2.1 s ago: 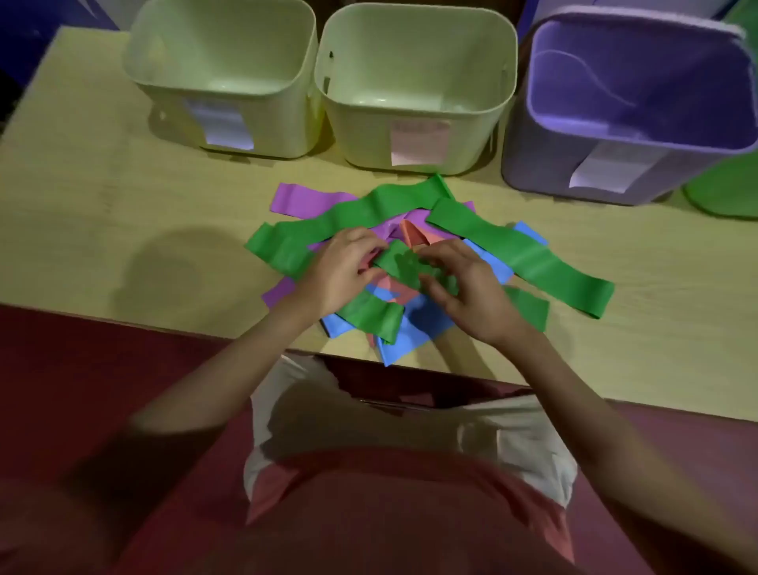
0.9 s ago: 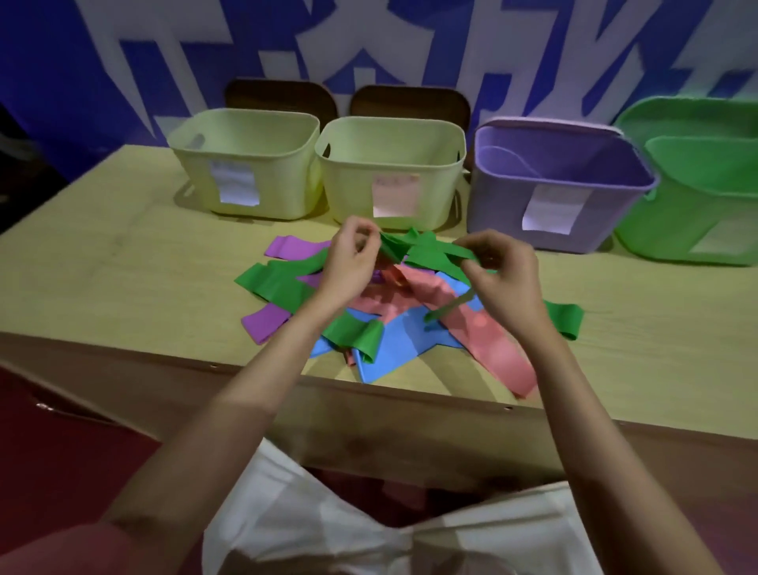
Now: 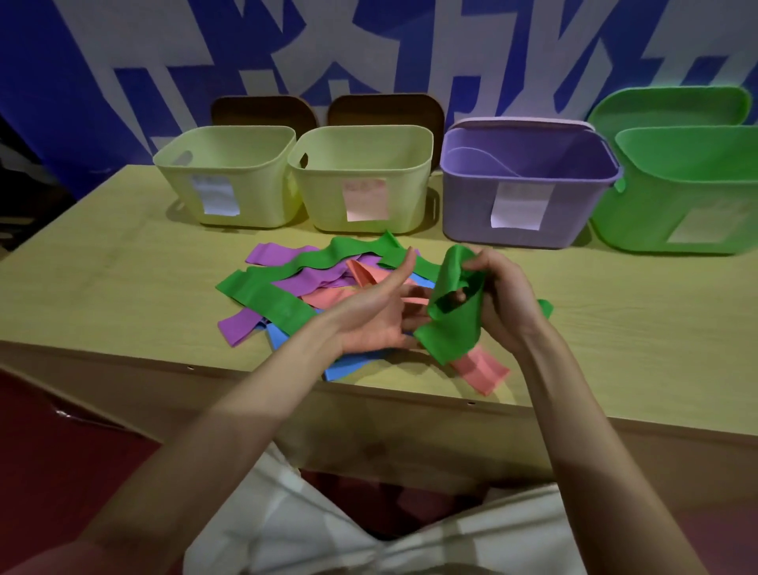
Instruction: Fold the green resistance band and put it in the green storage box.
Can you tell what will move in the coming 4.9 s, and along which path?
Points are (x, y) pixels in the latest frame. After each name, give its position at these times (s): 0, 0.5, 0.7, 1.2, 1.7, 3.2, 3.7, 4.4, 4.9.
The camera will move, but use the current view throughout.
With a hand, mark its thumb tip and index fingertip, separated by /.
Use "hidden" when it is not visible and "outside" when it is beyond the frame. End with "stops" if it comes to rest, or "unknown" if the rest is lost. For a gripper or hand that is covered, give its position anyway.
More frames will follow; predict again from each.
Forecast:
green resistance band: (455, 302) (433, 281) (401, 282) (389, 277) (460, 299) (471, 328) stops
left hand: (424, 256)/(443, 300) (386, 287)/(393, 285) (339, 268)/(333, 250) (290, 235)/(284, 230) (374, 339)/(392, 318) (423, 389)/(430, 367) (427, 373)/(425, 366) (424, 372)/(418, 366) (430, 377)/(428, 367)
right hand: (463, 268)/(451, 267) (434, 282)/(438, 284) (442, 316)/(437, 298) (472, 321)/(464, 315) (531, 257)/(540, 252) (446, 391)/(447, 385) (450, 388)/(449, 385) (446, 389)/(448, 386) (452, 386)/(451, 382)

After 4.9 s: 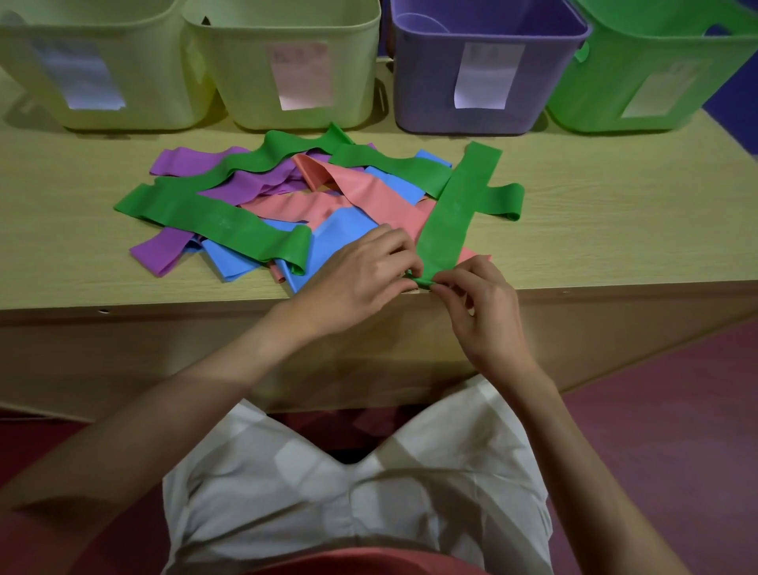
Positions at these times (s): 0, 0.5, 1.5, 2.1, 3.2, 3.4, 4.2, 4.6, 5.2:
green resistance band: (455, 210) (455, 211) (467, 199) (452, 161) (378, 8) (391, 5) (391, 17) (392, 13) (370, 6)
left hand: (414, 276)/(409, 266) (417, 276)/(414, 267) (434, 255)/(432, 228) (442, 120)/(446, 103) outside outside outside outside outside
right hand: (438, 281)/(435, 280) (438, 284)/(440, 278) (462, 251)/(460, 248) (480, 133)/(471, 127) outside outside outside outside outside

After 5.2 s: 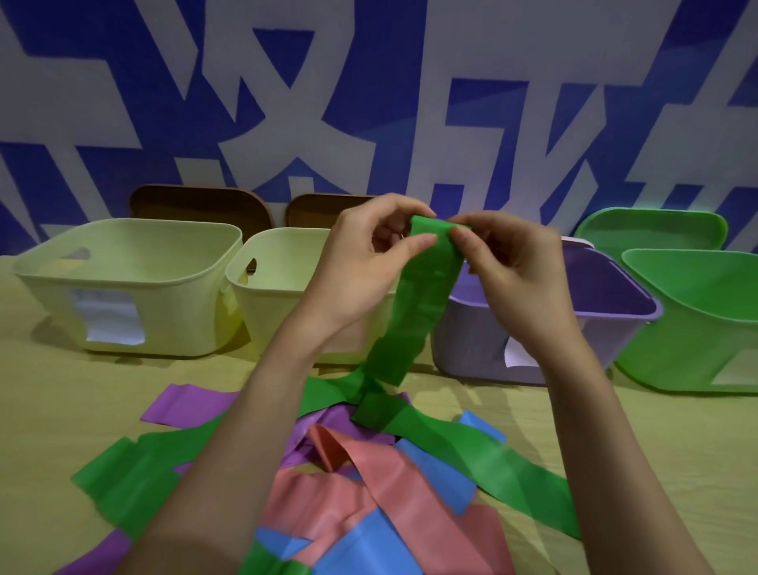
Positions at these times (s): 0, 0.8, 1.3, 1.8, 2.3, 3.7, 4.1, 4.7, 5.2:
green resistance band: (417, 296) (436, 300) (429, 295) (432, 295) (434, 286) (422, 291) (432, 281) (437, 277) (437, 267)
left hand: (431, 235)/(433, 214) (430, 222)/(432, 225) (420, 214)/(430, 202) (432, 222)/(435, 219) (428, 216)/(435, 238) (437, 232)/(435, 214) (428, 223)/(435, 227) (425, 219)/(435, 219) (424, 220)/(432, 218)
right hand: (454, 229)/(443, 221) (450, 232)/(445, 220) (446, 233)/(449, 202) (457, 222)/(449, 222) (453, 237)/(456, 210) (458, 241)/(455, 227) (449, 243)/(453, 219) (453, 239)/(455, 215) (456, 238)/(457, 213)

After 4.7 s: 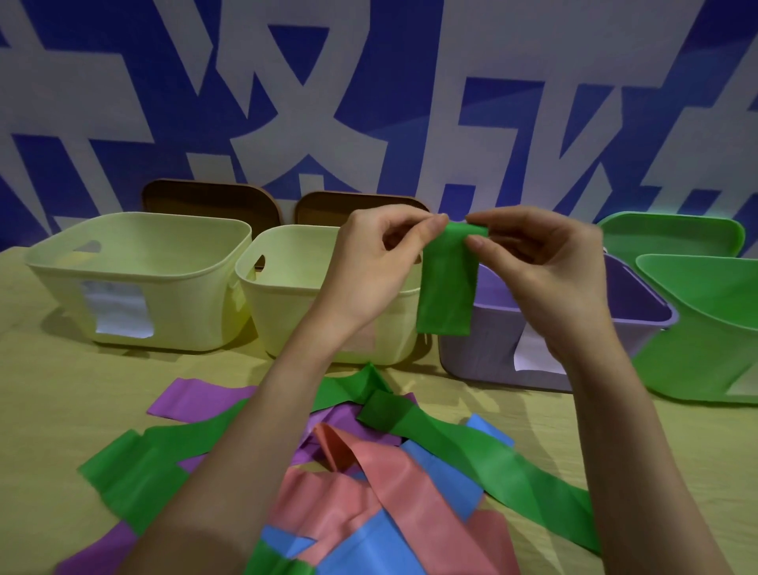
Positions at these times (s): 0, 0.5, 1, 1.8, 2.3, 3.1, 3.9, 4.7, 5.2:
green resistance band: (449, 277) (449, 268) (445, 261) (450, 252) (453, 248) (534, 286) outside outside (745, 313)
left hand: (438, 218)/(448, 218) (437, 219)/(445, 217) (435, 225)/(438, 210) (439, 222)/(437, 210) (438, 221)/(443, 222) (514, 297)/(504, 268) (647, 297)/(648, 269) (710, 273)/(686, 250) (687, 305)/(642, 277)
right hand: (466, 239)/(469, 214) (469, 238)/(471, 213) (465, 236)/(468, 210) (470, 237)/(471, 218) (470, 238)/(469, 216) (535, 279)/(541, 249) (716, 296)/(664, 244) outside (729, 315)/(741, 300)

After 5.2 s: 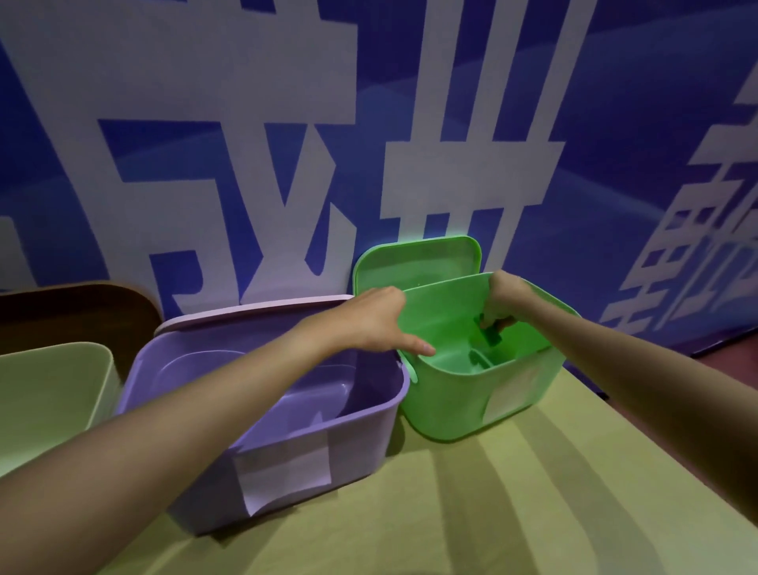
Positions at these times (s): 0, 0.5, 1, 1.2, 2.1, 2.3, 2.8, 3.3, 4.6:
green resistance band: (488, 330) (493, 354) (488, 353) (488, 353) hidden hidden hidden hidden hidden
left hand: (432, 349)/(395, 322) (434, 350)/(401, 318) (435, 347)/(404, 299) (424, 324)/(399, 283) outside outside outside outside outside
right hand: (482, 328)/(488, 310) (485, 339)/(489, 327) (462, 329)/(489, 338) (453, 299)/(469, 311) outside outside outside outside outside

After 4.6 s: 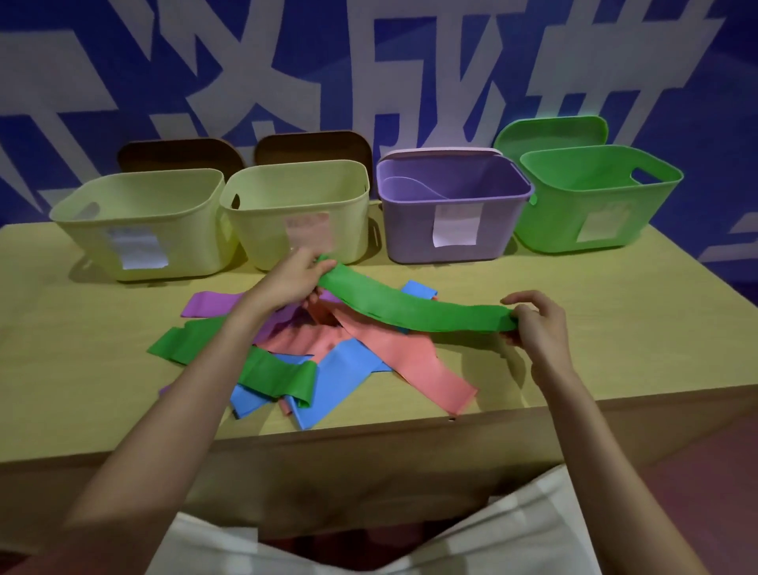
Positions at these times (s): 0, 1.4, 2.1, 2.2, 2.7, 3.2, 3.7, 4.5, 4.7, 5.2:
green resistance band: (412, 312) (466, 323) (466, 319) (466, 319) (466, 319) (466, 317) (467, 316) (466, 312) stops
left hand: (333, 262)/(332, 273) (476, 278)/(487, 260) (459, 394)/(457, 375) (458, 394)/(458, 379) (458, 389)/(457, 379) (459, 382)/(451, 377) (457, 377)/(450, 373) (453, 368)/(449, 362) (453, 366)/(449, 361) (456, 362)/(452, 356)
right hand: (522, 315)/(503, 304) (480, 384)/(473, 376) (475, 393)/(475, 380) (474, 395)/(474, 382) (475, 394)/(479, 383) (477, 387)/(479, 381) (480, 382)/(481, 376) (479, 378)/(480, 362) (481, 375)/(483, 366) (478, 371)/(481, 357)

